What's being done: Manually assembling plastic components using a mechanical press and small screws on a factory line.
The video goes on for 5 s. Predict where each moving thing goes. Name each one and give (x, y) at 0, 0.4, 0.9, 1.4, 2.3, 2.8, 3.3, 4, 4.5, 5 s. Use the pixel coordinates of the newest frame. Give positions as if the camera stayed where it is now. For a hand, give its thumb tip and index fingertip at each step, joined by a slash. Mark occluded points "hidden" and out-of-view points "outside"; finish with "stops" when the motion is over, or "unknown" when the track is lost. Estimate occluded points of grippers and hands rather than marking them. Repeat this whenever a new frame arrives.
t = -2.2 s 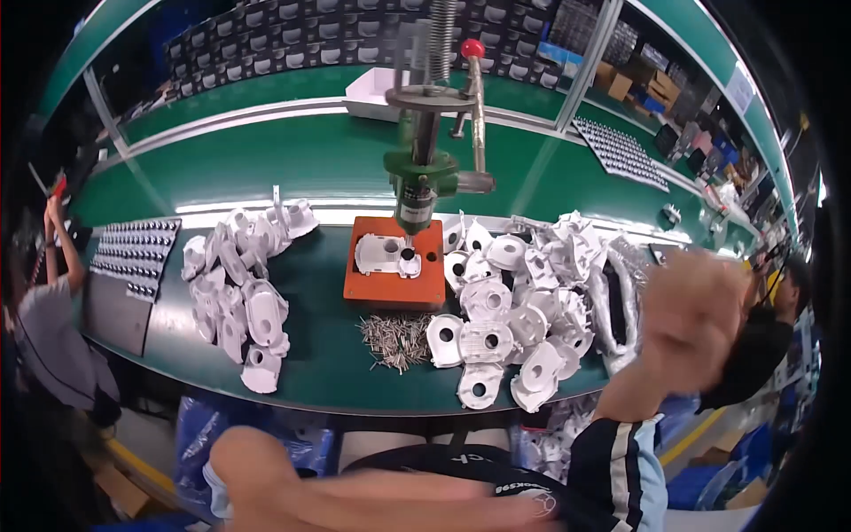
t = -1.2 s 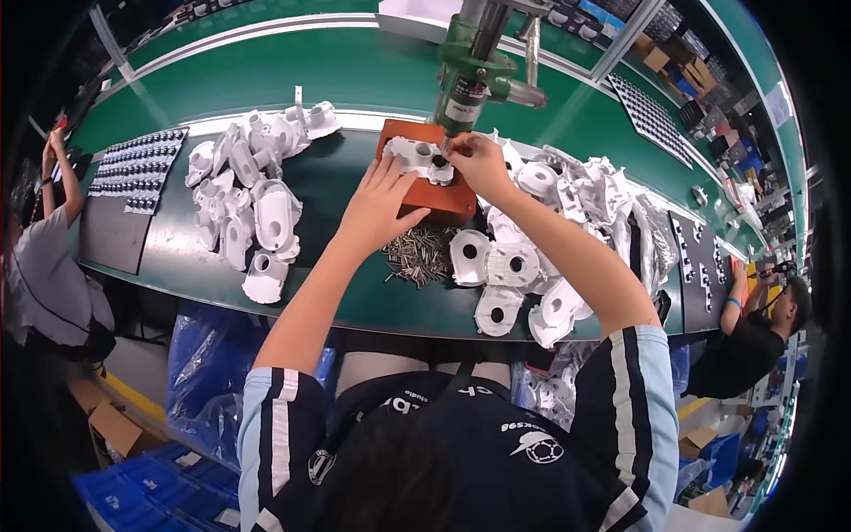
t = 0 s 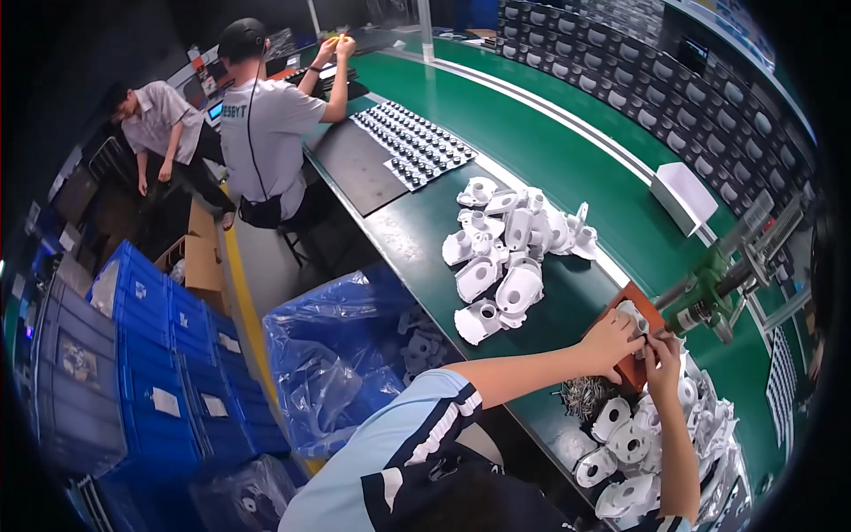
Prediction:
metal press lever with red knob: (761, 279) (761, 279) (761, 279) (761, 279) (752, 290) (700, 367) (753, 290) (747, 295) stops
white plastic two-part assembly: (633, 323) (637, 323) (634, 323) (640, 327) (633, 327) (622, 323) (642, 334) (644, 256) (647, 256) (723, 344)
white plastic plate with hole: hidden hidden hidden hidden hidden hidden hidden (678, 389) (686, 382) (697, 403)
left hand: (614, 379)/(639, 337) (617, 377)/(645, 334) (616, 378)/(646, 335) (618, 382)/(651, 338) (612, 377)/(637, 321) (604, 374)/(625, 318) (633, 334)/(642, 311) (643, 253)/(628, 225) (642, 258)/(638, 227) (573, 278)/(559, 250)
right hand: (650, 350)/(651, 339) (657, 355)/(654, 340) (642, 369)/(648, 341) (716, 356)/(716, 348) (755, 306)/(752, 300) (626, 460)/(647, 458) (761, 265)/(747, 260) (666, 407)/(689, 378) (674, 395)/(706, 370) (679, 416)/(718, 387)

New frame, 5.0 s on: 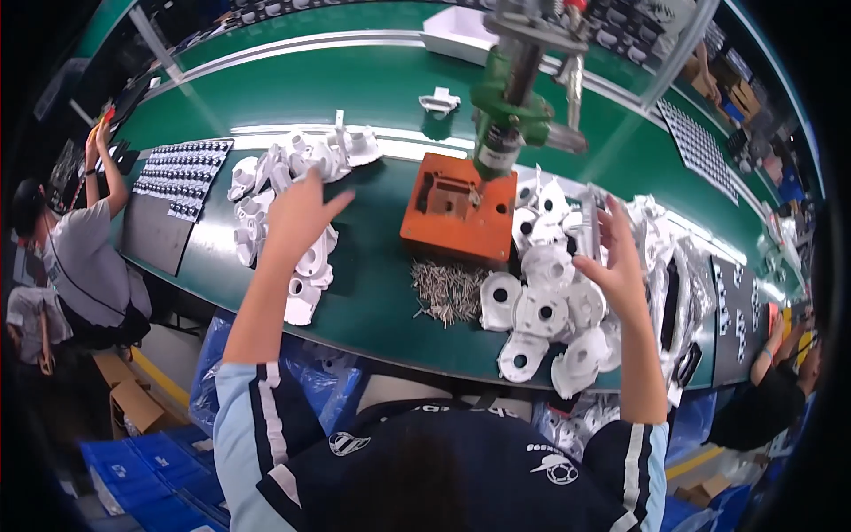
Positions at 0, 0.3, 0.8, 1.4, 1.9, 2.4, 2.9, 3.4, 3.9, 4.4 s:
white plastic housing with socket: (315, 250) (311, 234) (334, 228) (471, 282) (444, 288) (487, 299) (488, 302) (481, 301) (454, 193) (462, 194)
white plastic plate with hole: (589, 229) (535, 273) (530, 297) (499, 297) (464, 320) (502, 305) (502, 307) (493, 311) (459, 201) (467, 204)
left hand: (347, 198)/(317, 182) (315, 245)/(306, 211) (308, 234)/(309, 210) (466, 308)/(450, 267) (451, 311)/(438, 286) (472, 336)/(473, 312) (489, 346)/(478, 319) (471, 320)/(459, 317) (430, 208)/(434, 196) (447, 213)/(443, 200)
right hand: (573, 259)/(606, 196) (509, 312)/(560, 226) (508, 334)/(555, 259) (517, 312)/(524, 256) (470, 331)/(482, 278) (490, 327)/(516, 277) (501, 335)/(515, 281) (516, 376)/(558, 306) (666, 285)/(670, 284) (677, 290)/(678, 286)

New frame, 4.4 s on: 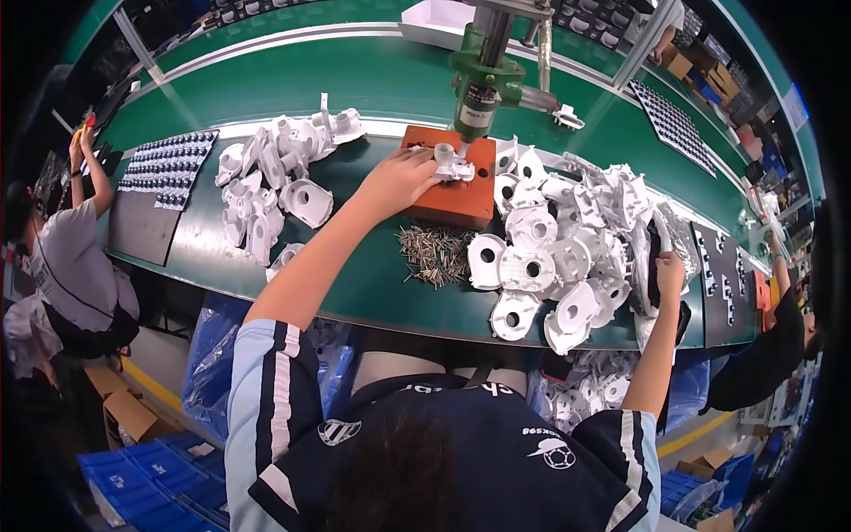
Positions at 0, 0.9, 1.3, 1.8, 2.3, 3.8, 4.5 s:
left hand: (435, 180)/(430, 169) (449, 216)/(432, 164) (452, 218)/(431, 165) (446, 215)/(436, 158) (452, 217)/(430, 163) (452, 219)/(434, 162) (459, 219)/(438, 166)
right hand: (660, 257)/(662, 254) (464, 162)/(464, 152) (462, 168)/(463, 160) (461, 202)/(459, 175) (432, 258)/(431, 254) (466, 165)/(465, 140) (470, 164)/(472, 156)

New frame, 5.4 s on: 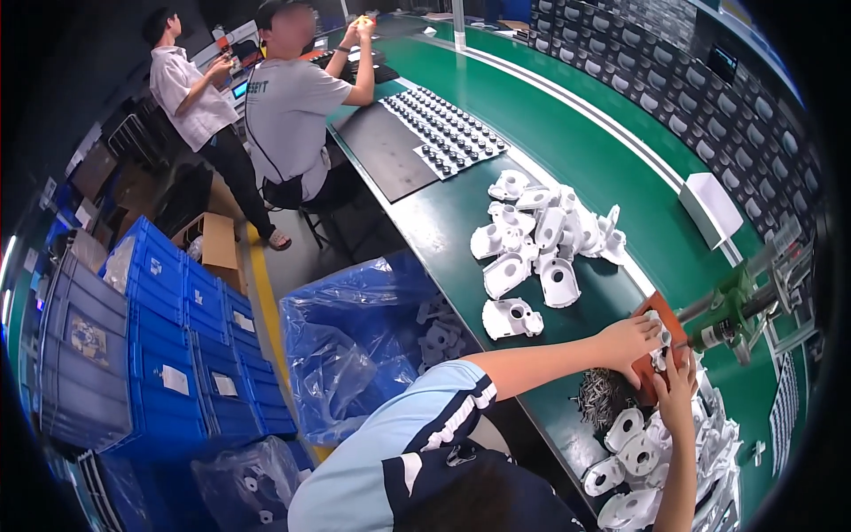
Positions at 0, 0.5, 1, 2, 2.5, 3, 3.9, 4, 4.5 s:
white plastic housing with socket: (658, 340) (676, 338) (696, 351) (729, 353) (701, 330) stops
white plastic plate with hole: (658, 355) (674, 350) (693, 363) (721, 355) (701, 326) stops
white plastic housing with socket: (512, 319) (512, 319) (512, 319) (512, 319) (512, 319) (522, 325) (614, 441) (614, 438) (637, 438)
white plastic plate with hole: hidden hidden hidden (727, 439) (709, 429) (719, 417) (631, 440) (629, 438) (649, 442)
left hand: (633, 385)/(657, 335) (631, 381)/(653, 342) (627, 380)/(649, 345) (663, 312)/(673, 291) (641, 253)/(639, 233) (521, 326)/(521, 306) (606, 443)/(615, 428) (607, 444)/(616, 427) (614, 451)/(610, 435)
right hand: (657, 379)/(672, 354) (771, 317)/(763, 311) unknown

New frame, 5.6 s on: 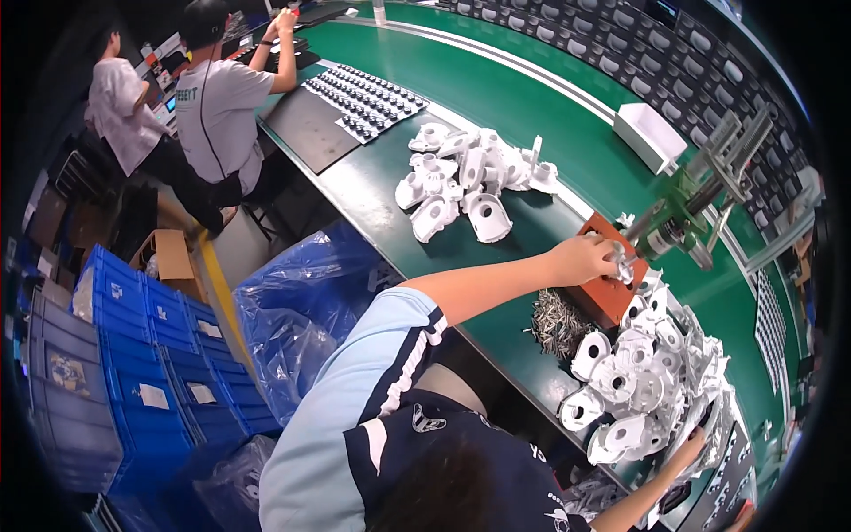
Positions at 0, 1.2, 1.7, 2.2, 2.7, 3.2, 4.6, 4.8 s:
white plastic plate with hole: (621, 270) (608, 270) stops
left hand: (603, 271)/(607, 267) (593, 291)/(595, 266) (592, 280)/(590, 260) (588, 269)/(587, 263) stops
right hand: (690, 431)/(695, 428) (709, 440)/(714, 437) (629, 275)/(629, 269) (609, 282)/(614, 269) (563, 329)/(565, 324) (563, 323)/(567, 318) (615, 265)/(620, 265) (614, 268)/(622, 270)

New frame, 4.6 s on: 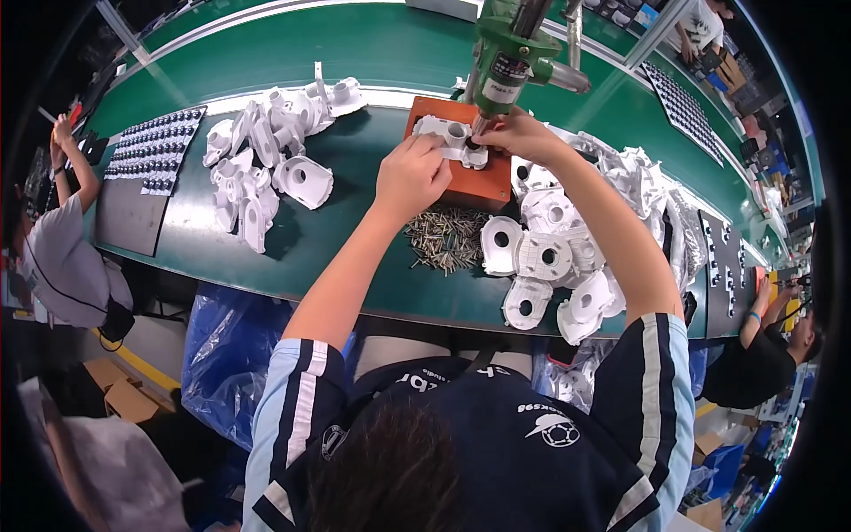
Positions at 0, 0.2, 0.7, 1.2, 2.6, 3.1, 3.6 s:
metal press lever with red knob: (574, 37) (574, 37) (574, 37) (598, 26) (553, 17) stops
white plastic housing with socket: (451, 140) (452, 139) (449, 135) (457, 135) (427, 75) (455, 79) (455, 79)
white plastic plate with hole: (459, 153) (460, 152) (457, 148) (465, 150) (419, 83) (450, 86) (450, 86)
white plastic housing with socket: (303, 181) (303, 181) (303, 181) (303, 181) (303, 181) (303, 181) (295, 157)
right hand: (474, 137)/(480, 134) (474, 141)/(486, 137) (561, 44)/(554, 49) unknown

